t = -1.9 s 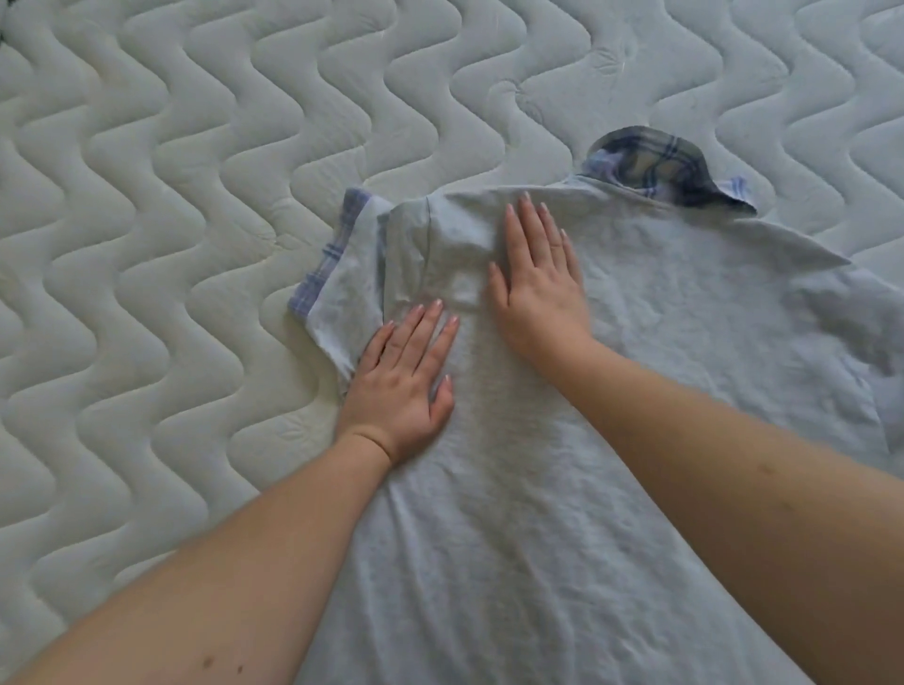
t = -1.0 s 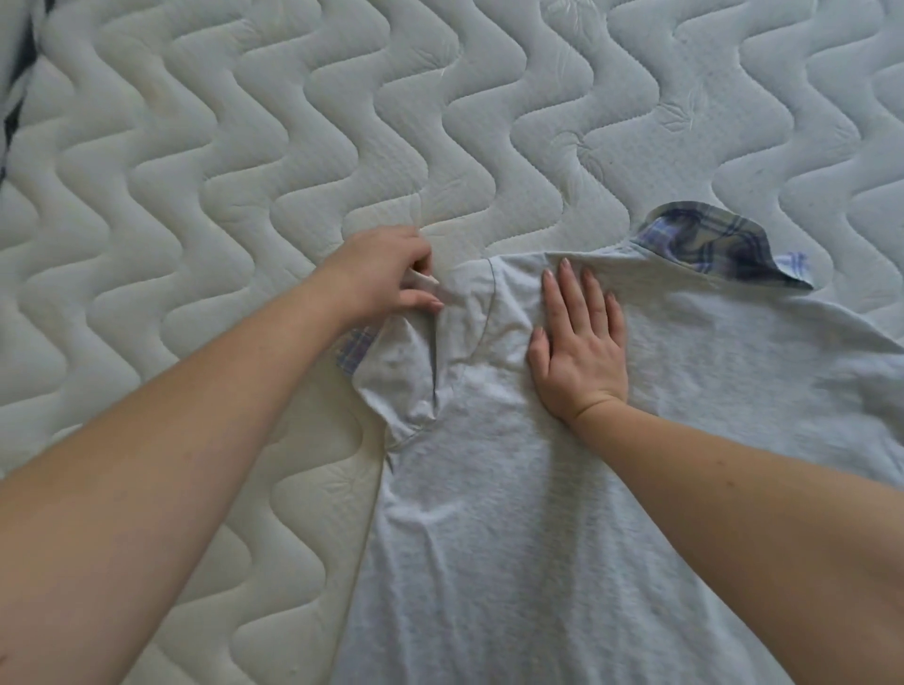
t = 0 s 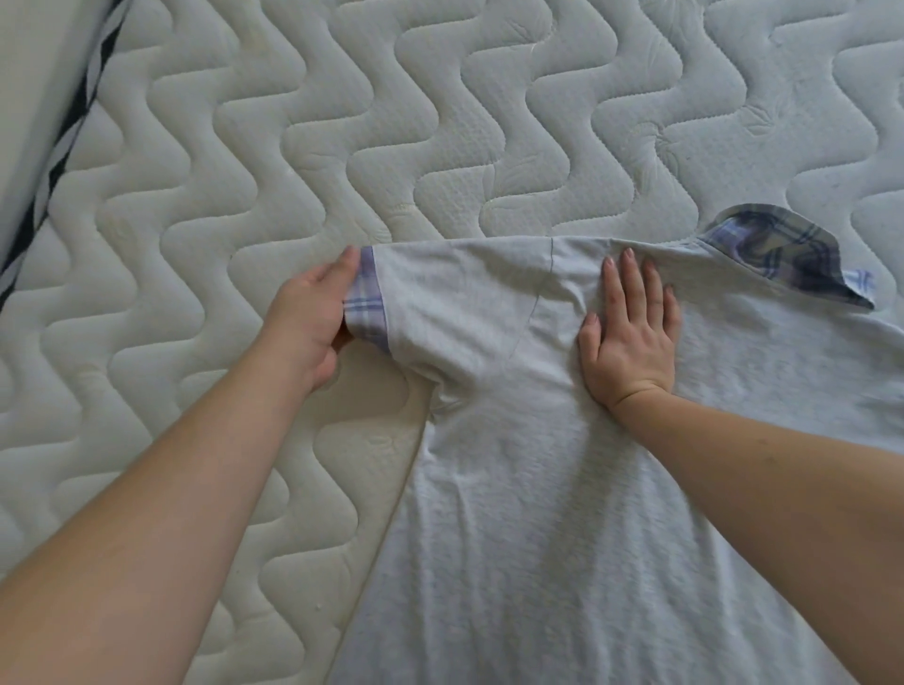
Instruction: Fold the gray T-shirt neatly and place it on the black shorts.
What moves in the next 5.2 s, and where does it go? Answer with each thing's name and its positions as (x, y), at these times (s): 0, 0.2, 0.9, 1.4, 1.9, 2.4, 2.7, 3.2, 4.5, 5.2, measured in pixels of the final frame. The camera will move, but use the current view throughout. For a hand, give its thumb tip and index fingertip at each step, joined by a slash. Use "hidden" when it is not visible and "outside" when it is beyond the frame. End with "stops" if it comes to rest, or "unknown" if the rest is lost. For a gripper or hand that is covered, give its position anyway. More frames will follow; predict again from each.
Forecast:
gray T-shirt with plaid collar and cuffs: (671, 551) (670, 557) (668, 560) (656, 539) (656, 539) (656, 539) (656, 539) (656, 539) (754, 510) (693, 491)
left hand: (362, 245)/(380, 262) (420, 344)/(415, 330) (402, 369)/(386, 402) (463, 345)/(454, 316) (540, 330)/(539, 266) (543, 327)/(547, 262) (626, 370)/(635, 304) (880, 529)/outside outside outside
right hand: (592, 315)/(613, 260) (593, 315)/(614, 260) (593, 314)/(615, 260) (591, 316)/(614, 260) (589, 317)/(614, 260) (586, 314)/(608, 259) (703, 364)/(736, 303) outside outside outside

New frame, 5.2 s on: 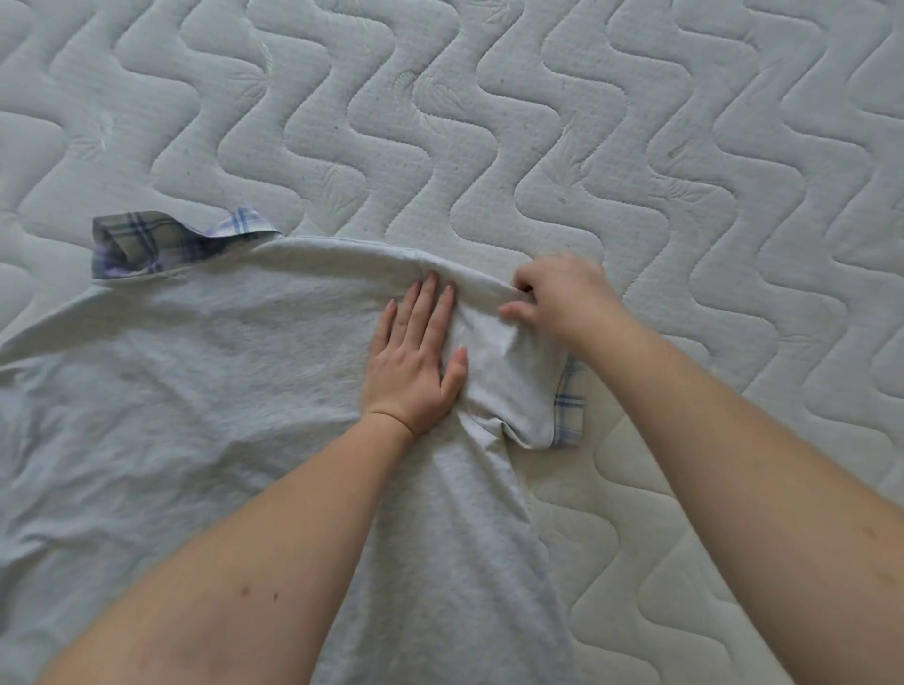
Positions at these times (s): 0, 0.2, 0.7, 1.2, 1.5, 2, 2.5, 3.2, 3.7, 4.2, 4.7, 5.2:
gray T-shirt with plaid collar and cuffs: (233, 487) (239, 495) (238, 488) (217, 476) (214, 459) (309, 530) (277, 526) (207, 531) (220, 525) (217, 516) (225, 518) (230, 510)
left hand: (458, 345)/(444, 285) (459, 346)/(440, 282) (462, 348)/(444, 283) (470, 355)/(457, 291) (476, 353)/(463, 288) (418, 247)/(427, 234) (430, 237)/(430, 240) (282, 263)/(283, 264) (296, 306)/(306, 300) (338, 269)/(349, 225) (334, 288)/(332, 251) (379, 553)/(367, 545)
right hand: (494, 305)/(511, 295) (528, 255)/(573, 296) (543, 273)/(556, 263) (494, 401)/(499, 385) (529, 429)/(551, 399) (566, 390)/(583, 392) (546, 393)/(549, 394) (239, 531)/(222, 476) (234, 542)/(227, 515) (346, 448)/(376, 397) (390, 536)/(413, 498) (442, 577)/(448, 580)

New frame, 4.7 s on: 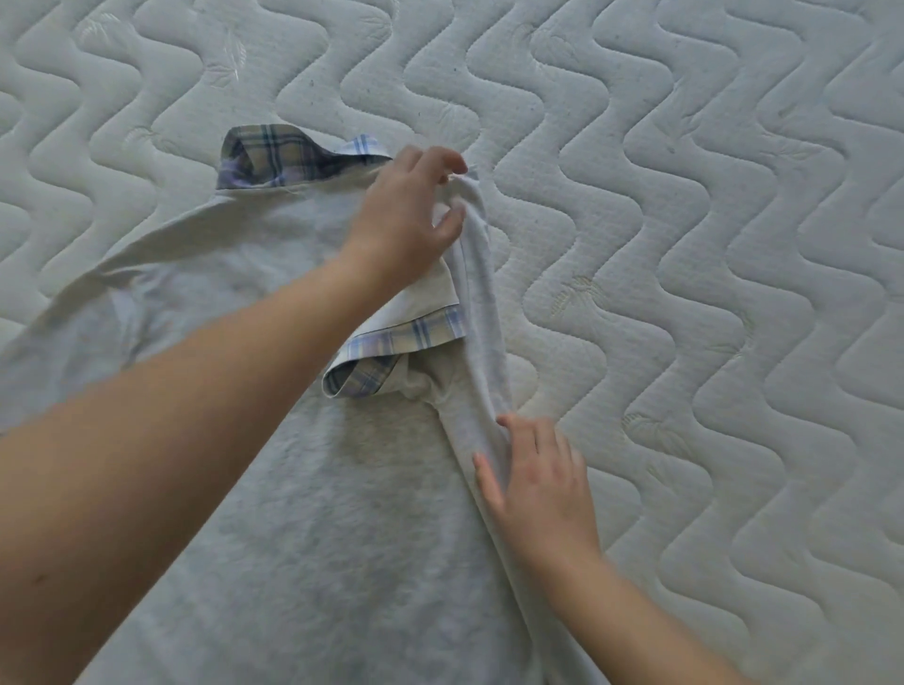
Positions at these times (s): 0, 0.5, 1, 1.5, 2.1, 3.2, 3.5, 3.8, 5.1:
gray T-shirt with plaid collar and cuffs: (311, 438) (307, 452) (288, 472) (285, 482) (291, 489) (297, 491) (297, 495) (293, 497) (296, 483)
left hand: (459, 205)/(458, 172) (469, 478)/(452, 473) (434, 494)/(436, 505) (485, 626)/(487, 629) outside/(562, 678) outside outside outside (486, 594)/(475, 600)
right hand: (479, 463)/(503, 429) (531, 507)/(533, 515) (556, 639)/(554, 646) (555, 653)/(549, 673) (581, 667)/outside outside outside outside (530, 620)/(548, 612)

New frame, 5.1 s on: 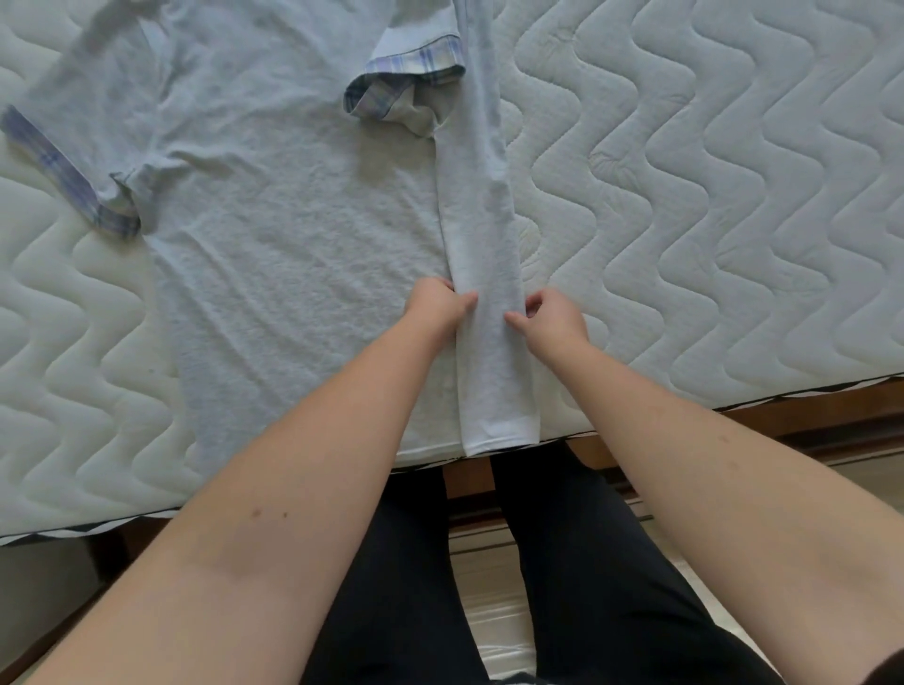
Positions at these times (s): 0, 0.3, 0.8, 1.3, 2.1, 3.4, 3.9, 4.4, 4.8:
gray T-shirt with plaid collar and cuffs: (325, 191) (323, 188) (319, 184) (314, 178) (313, 159) (352, 184) (345, 175) (354, 192) (349, 173)
left hand: (473, 292)/(465, 301) (446, 295)/(440, 303) (434, 200)/(429, 206) (428, 159)/(425, 163) (411, 72)/(383, 49) (388, 44)/(363, 63) (309, 97)/(302, 101) outside outside
right hand: (506, 313)/(520, 314) (507, 314)/(526, 322) (509, 229)/(513, 228) (495, 166)/(502, 167) (468, 82)/(492, 70) (467, 40)/(467, 22) (467, 40)/(472, 10) outside/(477, 12) (479, 2)/(477, 13)

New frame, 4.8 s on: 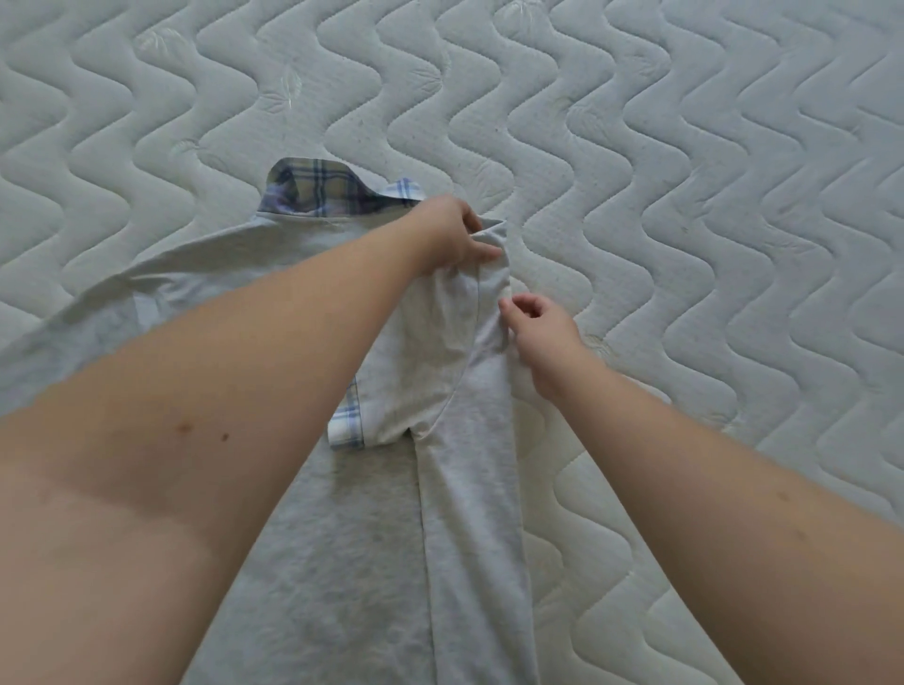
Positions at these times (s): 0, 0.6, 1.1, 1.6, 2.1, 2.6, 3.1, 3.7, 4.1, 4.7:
gray T-shirt with plaid collar and cuffs: (339, 466) (323, 465) (313, 484) (306, 487) (316, 488) (318, 505) (269, 469) (288, 477) (291, 474) (284, 478)
left hand: (499, 252)/(478, 232) (452, 229)/(443, 204) (325, 313)/(306, 297) (311, 307)/(303, 313) (333, 345)/(330, 358) (351, 424)/(339, 427) (410, 372)/(403, 343) (422, 445)/(446, 425) (424, 434)/(447, 423) (393, 443)/(410, 427)
right hand: (503, 297)/(500, 302) (487, 319)/(509, 296) (494, 332)/(493, 293) (449, 316)/(443, 273) (451, 314)/(439, 269) (457, 320)/(433, 275) (476, 293)/(461, 289) (470, 252)/(485, 282) (464, 243)/(463, 243) (479, 341)/(498, 342)

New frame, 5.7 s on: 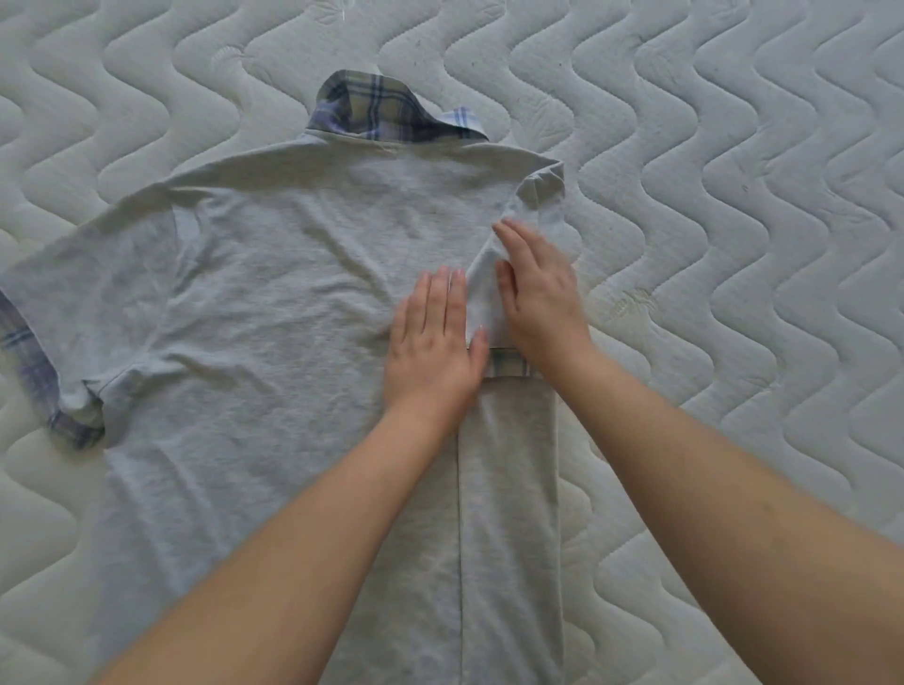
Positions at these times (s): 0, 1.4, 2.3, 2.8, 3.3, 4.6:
gray T-shirt with plaid collar and cuffs: (339, 395) (350, 411) (353, 445) (350, 452) (345, 449) (312, 483)
left hand: (479, 331)/(456, 278) (464, 389)/(446, 384) (488, 630)/(474, 627) outside outside (136, 529)/(114, 508)
right hand: (504, 260)/(503, 226) (523, 393)/(551, 398) (532, 619)/(556, 639) outside outside (173, 416)/(188, 378)

